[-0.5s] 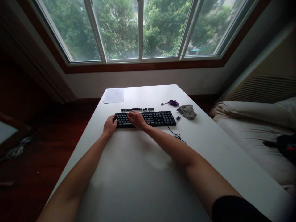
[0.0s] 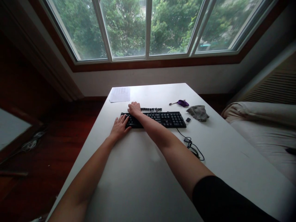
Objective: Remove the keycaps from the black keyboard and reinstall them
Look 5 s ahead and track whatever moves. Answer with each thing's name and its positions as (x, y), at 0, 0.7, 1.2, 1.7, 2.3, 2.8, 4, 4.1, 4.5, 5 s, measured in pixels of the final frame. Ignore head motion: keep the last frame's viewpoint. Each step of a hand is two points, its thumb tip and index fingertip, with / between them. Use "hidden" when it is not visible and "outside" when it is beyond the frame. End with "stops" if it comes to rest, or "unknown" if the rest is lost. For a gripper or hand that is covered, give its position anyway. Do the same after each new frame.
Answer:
right hand: (129, 109)/(129, 108) (127, 111)/(128, 112) (127, 111)/(128, 112) (126, 114)/(127, 113) (126, 112)/(127, 112) (126, 113)/(128, 113) (126, 113)/(127, 112) (126, 113)/(127, 112) (125, 115)/(128, 114) (124, 116)/(127, 114)

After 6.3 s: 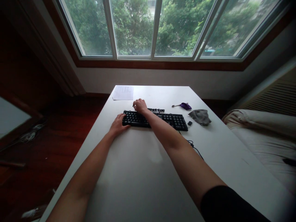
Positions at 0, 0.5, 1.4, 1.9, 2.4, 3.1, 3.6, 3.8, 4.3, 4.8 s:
right hand: (134, 106)/(134, 105) (134, 111)/(133, 110) (131, 101)/(133, 106) (127, 104)/(130, 107) (137, 108)/(136, 105) (136, 106)/(136, 106) (136, 111)/(135, 110) (136, 111)/(135, 111) (136, 112)/(135, 111) (131, 102)/(133, 106)

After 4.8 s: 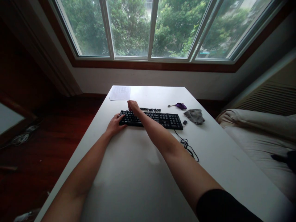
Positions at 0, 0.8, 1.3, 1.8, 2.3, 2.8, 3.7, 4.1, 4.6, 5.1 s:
black keycap: hidden (135, 110) (136, 109) (139, 109) (144, 116) (149, 118) (151, 118) (151, 117) (141, 109) (137, 111)
left hand: (126, 125)/(125, 115) (130, 114)/(131, 113) (137, 111)/(135, 108) (139, 106)/(140, 105) (145, 112)/(144, 116) (151, 116)/(148, 119) (151, 120)/(150, 117) (150, 120)/(150, 117) (141, 112)/(142, 109) (137, 112)/(137, 111)
right hand: (128, 102)/(129, 106) (148, 122)/(153, 125) (154, 123)/(159, 128) (156, 119)/(159, 124) (152, 119)/(152, 119) (151, 121)/(149, 119) (153, 119)/(153, 120) stops

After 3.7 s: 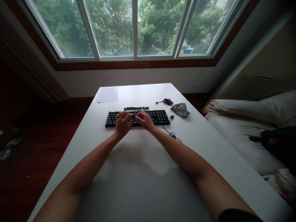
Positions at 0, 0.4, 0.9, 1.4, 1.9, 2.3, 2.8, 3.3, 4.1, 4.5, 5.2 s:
black keycap: (134, 117) (134, 116) (124, 109) (122, 111) (122, 111) (122, 111) (122, 112) hidden hidden hidden hidden
left hand: (134, 119)/(134, 116) (133, 119)/(134, 116) (125, 112)/(125, 109) (122, 112)/(123, 111) (121, 112)/(122, 111) (122, 113)/(123, 112) (123, 111)/(122, 112) (123, 111)/(123, 111) (125, 108)/(125, 107) (126, 108)/(126, 107) (126, 112)/(127, 111)

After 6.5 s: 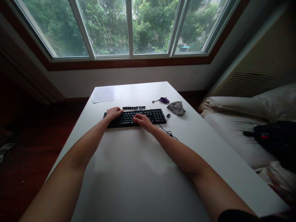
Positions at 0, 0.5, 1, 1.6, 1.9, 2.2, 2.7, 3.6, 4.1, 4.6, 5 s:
left hand: (123, 111)/(120, 112) (121, 110)/(120, 110) (123, 110)/(125, 107) (124, 108)/(124, 107) (124, 110)/(125, 110) (125, 112)/(125, 112) (124, 113)/(126, 112) (125, 111)/(123, 111) (127, 109)/(127, 106) (127, 108)/(127, 107) (127, 111)/(128, 111)
right hand: (133, 119)/(133, 121) (135, 122)/(137, 121) (135, 125)/(135, 123) (134, 125)/(135, 123) (134, 124)/(135, 123) (134, 125)/(135, 122) (134, 125)/(135, 123) (134, 125)/(134, 123) (134, 125)/(134, 123) (133, 124)/(133, 125) (131, 125)/(130, 123)

